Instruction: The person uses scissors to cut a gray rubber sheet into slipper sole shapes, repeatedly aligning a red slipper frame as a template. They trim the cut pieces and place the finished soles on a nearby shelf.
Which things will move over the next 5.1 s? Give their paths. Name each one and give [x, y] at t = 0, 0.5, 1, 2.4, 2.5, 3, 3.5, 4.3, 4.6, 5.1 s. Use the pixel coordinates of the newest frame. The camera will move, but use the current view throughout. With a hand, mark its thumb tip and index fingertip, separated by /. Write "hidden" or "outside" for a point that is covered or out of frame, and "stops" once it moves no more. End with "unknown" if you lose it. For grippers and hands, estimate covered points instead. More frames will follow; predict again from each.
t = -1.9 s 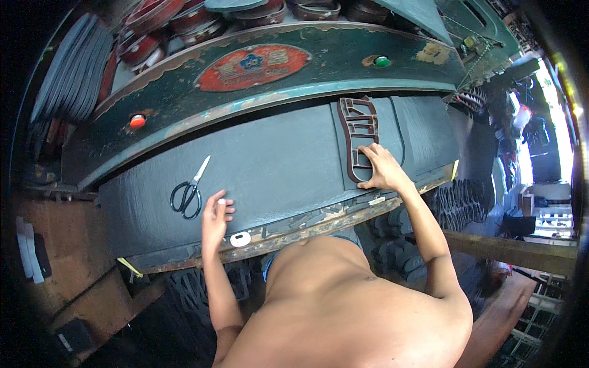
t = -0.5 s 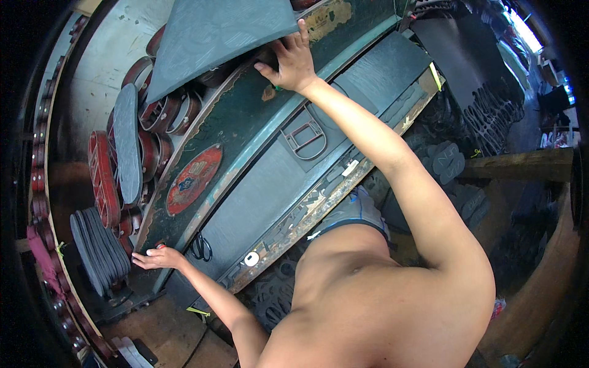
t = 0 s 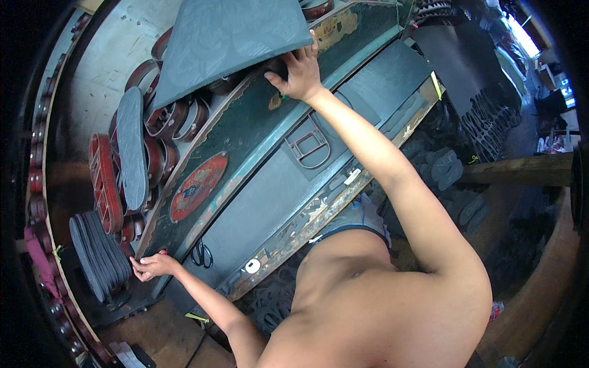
left hand: [140, 262]/[130, 257] [147, 263]/[136, 257] [149, 264]/[139, 258] [146, 280]/[138, 274] [146, 280]/[138, 274] [142, 277]/[133, 273] [240, 257]/[229, 250] [246, 242]/[240, 238] [245, 238]/[240, 234] [256, 248]/[251, 248]
right hand: [261, 78]/[269, 47] [265, 85]/[271, 50] [275, 86]/[282, 49] [288, 92]/[298, 63] [288, 93]/[298, 62] [274, 88]/[288, 55] [309, 217]/[305, 193] [319, 193]/[308, 180] [316, 188]/[306, 174] [323, 203]/[312, 184]

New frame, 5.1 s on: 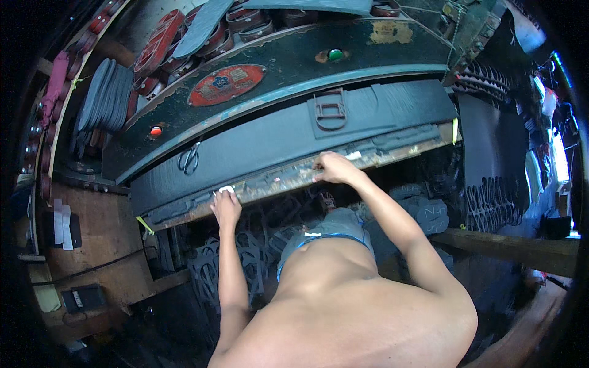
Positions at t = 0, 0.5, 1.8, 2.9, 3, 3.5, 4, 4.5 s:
red metal sole-shaped cutting frame: [329, 107] [319, 131] [295, 167] [323, 154] [333, 149] [352, 164] [333, 158] [363, 137]
gray rubber sheet with cutouts: [352, 110] [352, 110] [313, 163] [297, 168] [292, 165] [251, 171] [241, 172] [247, 165]
gray rubber slipper sole: hidden hidden hidden [283, 170] [277, 170] [247, 185] [230, 185] [249, 164]
left hand: [233, 195]/[228, 194] [296, 180]/[300, 176] [289, 170]/[289, 165] [268, 193]/[267, 170] [263, 194]/[262, 170] [209, 201]/[214, 178] [187, 207]/[193, 190] [250, 212]/[250, 188]
right hand: [316, 179]/[314, 158] [316, 182]/[321, 143] [306, 198]/[302, 175] [337, 178]/[337, 162] [353, 172]/[351, 155] [399, 168]/[378, 160] [369, 164]/[365, 151] [360, 153]/[364, 138]

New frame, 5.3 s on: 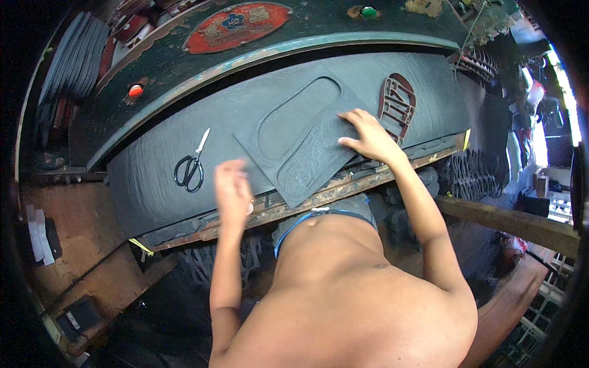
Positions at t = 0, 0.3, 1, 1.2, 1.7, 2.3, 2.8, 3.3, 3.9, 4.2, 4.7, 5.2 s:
black-handled scissors: [193, 164] [193, 161] [191, 173] [230, 166] [228, 177] [233, 205] hidden hidden hidden hidden hidden [276, 186]
gray rubber sheet with cutouts: [304, 136] [304, 144] [283, 133] stops
gray rubber slipper sole: [318, 155] [315, 160] [288, 158] [283, 160] [280, 153] [278, 157] [282, 159] [284, 158] [283, 158] [282, 158] [282, 157] [279, 154]
left hand: [241, 180]/[241, 166] [202, 189]/[194, 177] [198, 183]/[194, 176] [239, 177]/[230, 172] [237, 181]/[228, 167] [243, 201]/[242, 194] [264, 190]/[271, 174] [264, 182]/[271, 168] [267, 186]/[274, 183] [273, 188]/[275, 183] [271, 188]/[277, 174] [254, 165]/[281, 172]
right hand: [346, 141]/[346, 116] [333, 142]/[331, 117] [279, 151]/[273, 132] [280, 147]/[278, 136] [285, 133]/[282, 130] [283, 137]/[278, 132] [281, 137]/[276, 133] [282, 138]/[276, 133] [283, 137]/[277, 132] [283, 135]/[277, 132] [284, 132]/[279, 129] [284, 128]/[279, 126]

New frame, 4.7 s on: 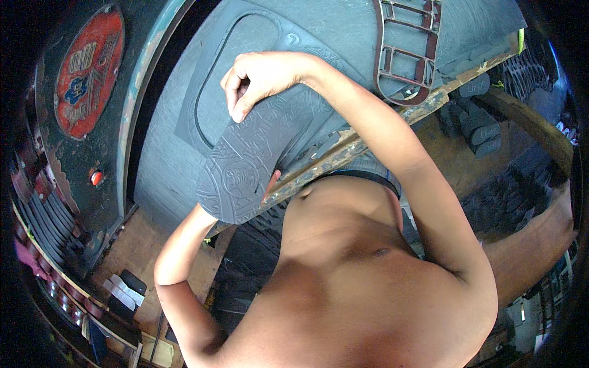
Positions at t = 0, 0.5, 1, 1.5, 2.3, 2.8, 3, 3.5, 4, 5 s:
black-handled scissors: hidden [265, 185] [273, 170] [274, 173] [284, 162] [298, 149] [274, 157] [235, 154] [231, 148] [248, 184]
gray rubber slipper sole: [253, 154] [248, 153] [249, 151] [250, 154] [248, 153] [243, 142] [244, 131] [202, 141] [284, 146] [357, 12]
left hand: [266, 178]/[267, 157] [235, 163]/[267, 159] [231, 152]/[271, 155] [246, 160]/[266, 148] [251, 150]/[274, 130] [304, 155]/[303, 128] [285, 158]/[273, 127] [239, 171]/[223, 154] [242, 158]/[222, 147] [254, 187]/[251, 165]
right hand: [240, 121]/[235, 116] [236, 117]/[231, 114] [238, 116]/[231, 113] [237, 119]/[231, 116] [235, 115]/[229, 110] [231, 105]/[225, 101] [227, 109]/[224, 102] [175, 64]/[182, 60] [284, 120]/[266, 83] [352, 54]/[361, 52]

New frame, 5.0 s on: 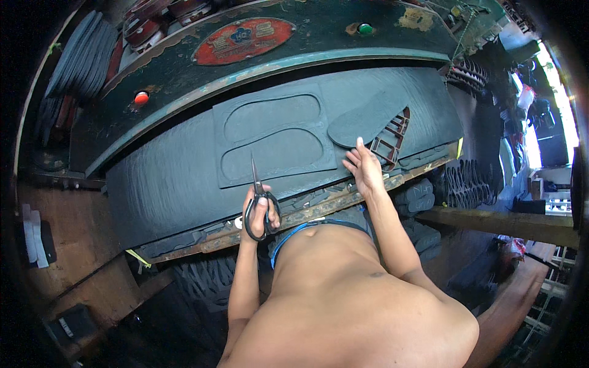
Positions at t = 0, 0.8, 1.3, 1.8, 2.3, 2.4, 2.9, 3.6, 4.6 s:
black-handled scissors: [259, 196] [263, 197] [265, 198] [268, 205] [229, 189] [229, 182] [221, 192] stops
gray rubber slipper sole: [366, 120] [339, 104] [323, 110] [323, 112] [325, 117] [322, 117] [307, 183] [366, 114] [335, 114]
gray rubber slipper sole: hidden hidden hidden hidden hidden hidden outside outside [343, 99]
left hand: [267, 198]/[268, 184] [267, 208]/[254, 172] [267, 212]/[253, 171] [273, 213]/[261, 177] [238, 192]/[220, 185] [237, 198]/[225, 185] [274, 197]/[287, 184] [343, 156]/[333, 122] [327, 176]/[319, 134]
right hand: [358, 138]/[357, 148] [322, 161]/[324, 146] [313, 166]/[312, 150] [317, 167]/[314, 151] [341, 151]/[335, 140] [341, 155]/[334, 141] [347, 153]/[337, 133] [415, 103]/[386, 90] [366, 94]/[341, 88]

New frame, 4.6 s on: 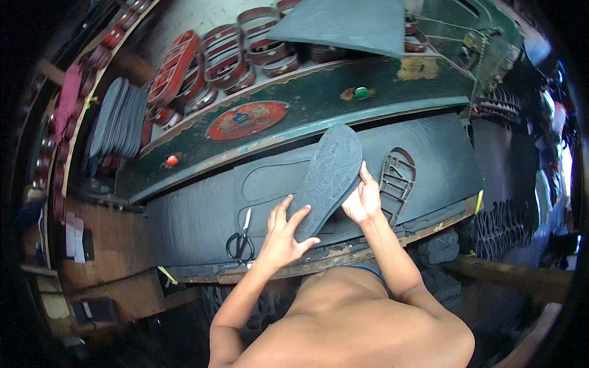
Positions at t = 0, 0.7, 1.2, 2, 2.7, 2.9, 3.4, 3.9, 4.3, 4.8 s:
gray rubber sheet with cutouts: [274, 195] [287, 194] [285, 193] [229, 301] hidden hidden hidden hidden hidden hidden
gray patterned rubber sheet: [345, 22] [345, 22] [345, 22] [346, 16] [347, 12] [351, 23] [248, 174] [238, 189] [279, 198] [299, 210]
gray rubber slipper sole: [329, 187] [103, 108] [109, 108] [109, 108] [109, 108] [109, 108] [109, 108] [109, 108] [109, 108] hidden
gray rubber slipper sole: [329, 178] [102, 103] [106, 105] [106, 105] [106, 105] [106, 105] [106, 105] [106, 105] [106, 105] hidden
left hand: [316, 243]/[309, 207] [115, 122]/[97, 116] [239, 221]/[230, 210] [196, 335]/[201, 314] [200, 319]/[207, 324] [172, 276]/[171, 271] [175, 232]/[172, 216] [173, 175]/[173, 164] [252, 127]/[251, 107] [266, 244]/[255, 236]
right hand: [363, 164]/[340, 158] [314, 244]/[311, 231] [316, 228]/[312, 218] [277, 291]/[261, 292] [380, 21]/[375, 32] [380, 59]/[374, 55] [317, 247]/[315, 232] [371, 213]/[383, 193] stops

